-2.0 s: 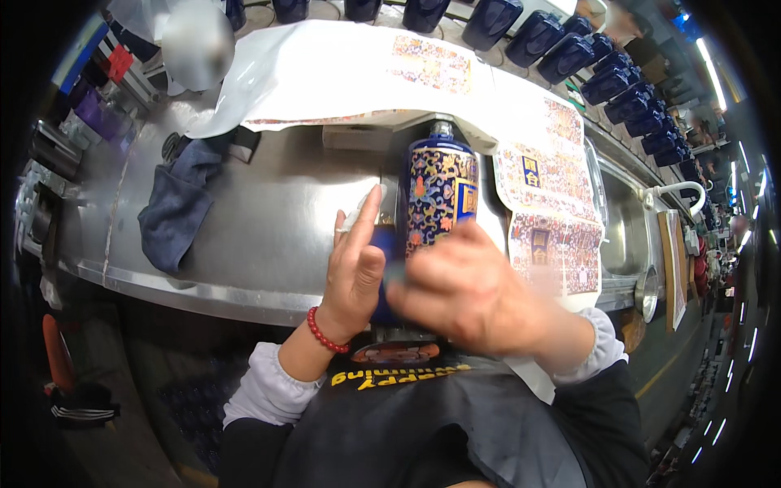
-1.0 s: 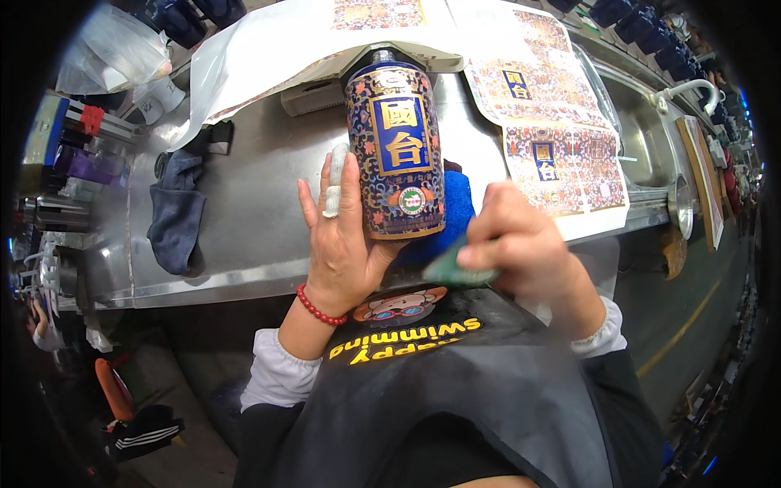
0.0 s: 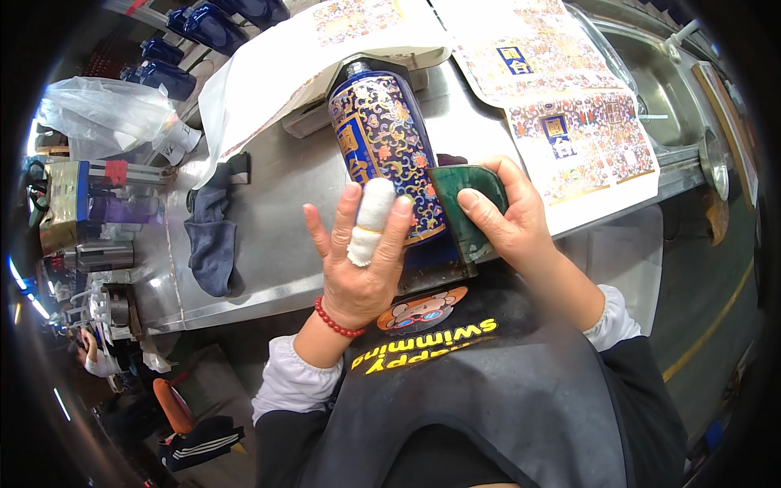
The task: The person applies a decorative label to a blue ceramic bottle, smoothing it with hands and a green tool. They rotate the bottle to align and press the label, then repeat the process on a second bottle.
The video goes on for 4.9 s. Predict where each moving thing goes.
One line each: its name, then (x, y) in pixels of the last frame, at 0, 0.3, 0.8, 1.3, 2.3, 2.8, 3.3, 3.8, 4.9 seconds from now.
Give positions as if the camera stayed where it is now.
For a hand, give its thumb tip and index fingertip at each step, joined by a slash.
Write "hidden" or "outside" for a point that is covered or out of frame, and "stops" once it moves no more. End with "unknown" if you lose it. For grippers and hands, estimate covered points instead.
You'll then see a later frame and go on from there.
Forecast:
blue ceramic bottle: (386, 156) (382, 155) (386, 149) (390, 157) (386, 148) (384, 153) (395, 153) (402, 150) (406, 156)
green squeegee: (470, 210) (469, 208) (481, 172) (457, 153) (455, 95) (422, 110) (417, 203) (404, 217) (401, 66)
left hand: (399, 237)/(411, 207) (423, 260)/(449, 236) (435, 258)/(425, 203) (432, 237)/(370, 169) (403, 250)/(353, 127) (410, 256)/(330, 142) (432, 233)/(356, 169) (442, 238)/(358, 165) (438, 247)/(379, 168)
right hand: (461, 198)/(464, 178) (466, 197)/(465, 176) (469, 151)/(467, 123) (435, 130)/(435, 105) (445, 73)/(442, 57) (424, 127)/(415, 100) (409, 184)/(383, 178) (406, 171)/(389, 162) (407, 94)/(399, 81)

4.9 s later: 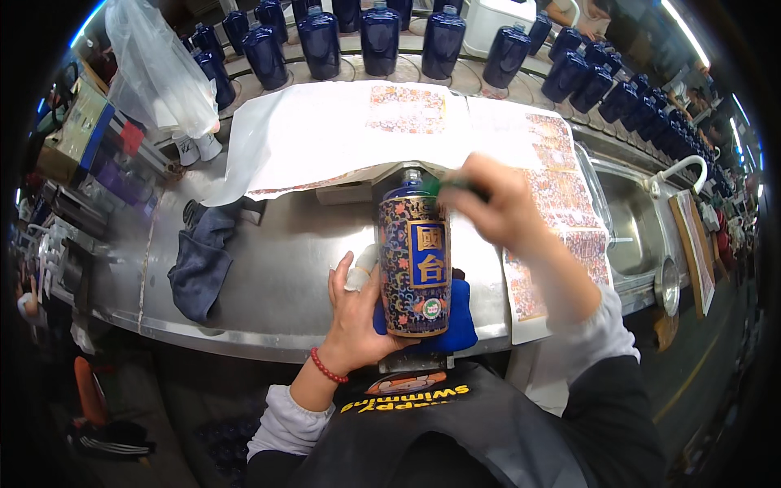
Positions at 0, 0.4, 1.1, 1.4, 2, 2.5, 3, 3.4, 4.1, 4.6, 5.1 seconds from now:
blue ceramic bottle: (416, 256) (419, 256) (418, 256) (417, 258) (416, 257) (419, 254) (415, 252) (415, 247) (402, 244) stops
green squeegee: (449, 188) (450, 179) (467, 250) (440, 244) (443, 267) (455, 305) (423, 305) (418, 370) (455, 302) (449, 306) (431, 248)
left hand: (422, 339)/(391, 259) (427, 336)/(375, 254) (436, 328)/(372, 258) (439, 324)/(373, 255) (441, 323)/(376, 256) (431, 323)/(376, 254) (424, 320)/(374, 252) (424, 329)/(377, 252) (443, 323)/(398, 219) (425, 284)/(388, 194) (420, 318)/(378, 227)
right hand: (446, 213)/(443, 200) (432, 194)/(426, 177) (466, 224)/(463, 212) (440, 222)/(431, 196) (442, 249)/(435, 218) (456, 290)/(450, 255) (429, 288)/(424, 251) (438, 365)/(420, 356) (449, 290)/(454, 276) (443, 294)/(448, 279) (434, 236)/(439, 216)

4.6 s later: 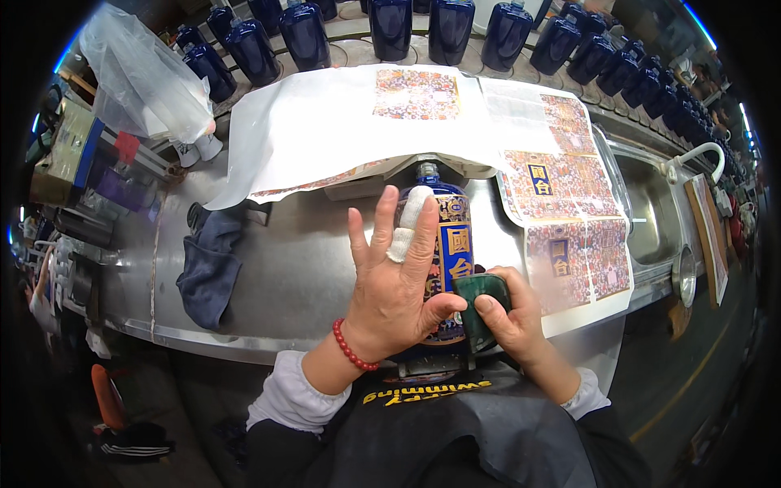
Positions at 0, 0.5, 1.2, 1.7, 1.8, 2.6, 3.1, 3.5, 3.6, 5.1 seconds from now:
green squeegee: (482, 310) (467, 257) (487, 249) (487, 250) (484, 252) (481, 262) (483, 259) (482, 259) (482, 258) hidden
left hand: (464, 301)/(419, 199) (455, 330)/(409, 237) (446, 347)/(390, 229) (467, 343)/(474, 235) (444, 340)/(440, 247) (470, 348)/(414, 222) (480, 314)/(437, 195) (458, 369)/(408, 267) (464, 370)/(419, 273) (442, 336)/(387, 272)
right hand: (476, 299)/(480, 280) (471, 245)/(474, 220) (492, 226)/(485, 222) (492, 229)/(483, 223) (493, 231)/(483, 224) (483, 239)/(477, 237) (482, 240)/(478, 236) (482, 236)/(475, 230) (483, 236)/(475, 229) (589, 126)/(579, 107)

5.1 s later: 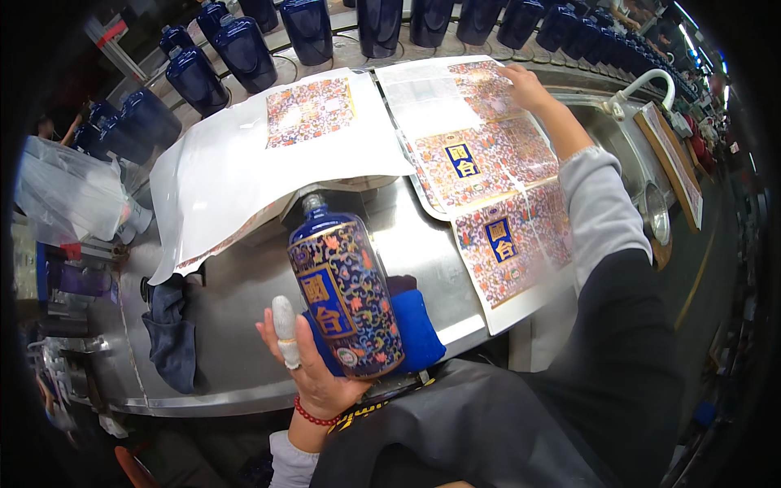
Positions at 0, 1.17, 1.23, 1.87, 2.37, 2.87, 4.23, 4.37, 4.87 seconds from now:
blue ceramic bottle: (342, 290) (352, 298) (346, 290) (348, 291) (344, 293) (326, 303) (340, 294) (340, 291) (337, 304)
floral decal label: (491, 90) (493, 90) (492, 88) (490, 77) (489, 66) (553, 64) (532, 152) (510, 185) (413, 293)
left hand: (387, 358)/(303, 316) (394, 346)/(317, 302) (396, 345)/(318, 300) (397, 342)/(320, 299) (390, 352)/(319, 317) (364, 355)/(286, 322) (385, 360)/(307, 323) (387, 358)/(307, 309) (415, 328)/(369, 327)
right hand: (511, 86)/(496, 69) (504, 76)/(494, 51) (500, 75)/(487, 53) unknown

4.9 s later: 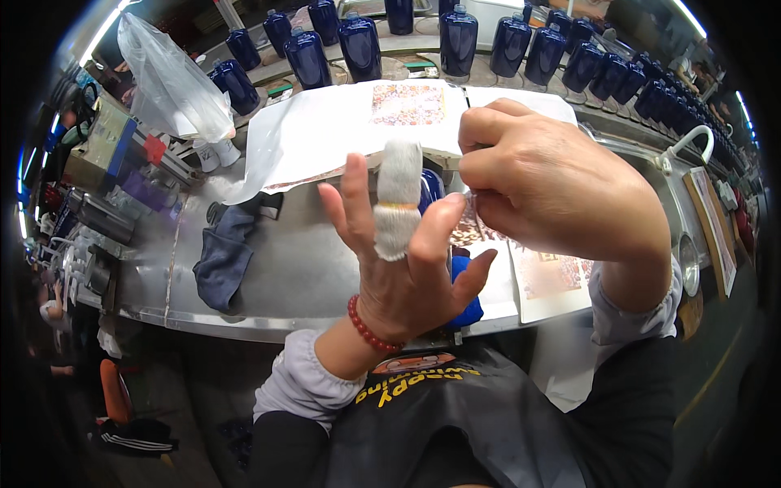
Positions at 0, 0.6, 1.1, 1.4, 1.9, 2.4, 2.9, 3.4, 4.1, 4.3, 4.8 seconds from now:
blue ceramic bottle: (430, 195) (430, 195) (430, 195) (430, 195) (430, 195) (402, 230) (405, 233) (402, 218) (394, 209) (396, 217) (377, 221)
floral decal label: (478, 224) (445, 273) (419, 245) (417, 240) (420, 237) (415, 235) (415, 239) (417, 240) (415, 240) (419, 242) (424, 236)
left hand: (474, 251)/(455, 200) (391, 219)/(395, 231) (379, 202)/(374, 216) (370, 191)/(381, 203) (386, 244)/(389, 251) (407, 284)/(377, 250) (398, 292)/(363, 231) (422, 264)/(386, 191) (420, 310)/(372, 212) (420, 308)/(384, 245) (436, 314)/(419, 250)
right hand: (491, 196)/(504, 189) (466, 217)/(480, 202) (442, 198)/(452, 191) (444, 174)/(443, 188) (454, 227)/(464, 230) (434, 308)/(448, 234) (442, 300)/(446, 238) (438, 254)/(440, 191) (442, 250)/(445, 189) (444, 253)/(450, 189) (438, 253)/(434, 192)

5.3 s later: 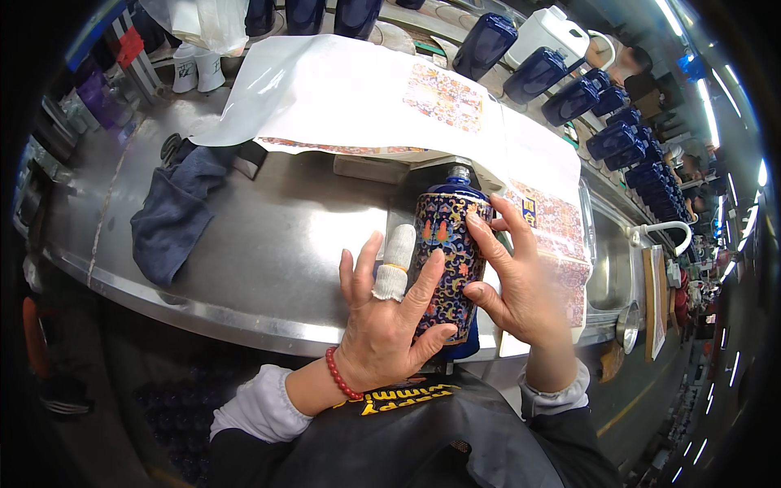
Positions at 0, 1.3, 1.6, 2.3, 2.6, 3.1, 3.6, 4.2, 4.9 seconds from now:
blue ceramic bottle: (449, 256) (444, 254) (440, 252) (435, 247) (437, 249) (434, 251) (438, 252) stops
floral decal label: (463, 266) (457, 264) (454, 261) stops
left hand: (455, 330)/(441, 258) (441, 330)/(402, 245) (441, 327)/(400, 244) (440, 329)/(398, 237) (437, 328)/(396, 239) (445, 351)/(413, 258) (422, 372)/(428, 328) (412, 364)/(408, 320) (402, 350)/(402, 320)
right hand: (463, 290)/(468, 220) (457, 291)/(468, 215) (453, 299)/(468, 210) (448, 296)/(462, 212) (448, 300)/(464, 212) (446, 301)/(463, 210) (447, 298)/(464, 211) (442, 328)/(459, 245) (452, 347)/(456, 281)

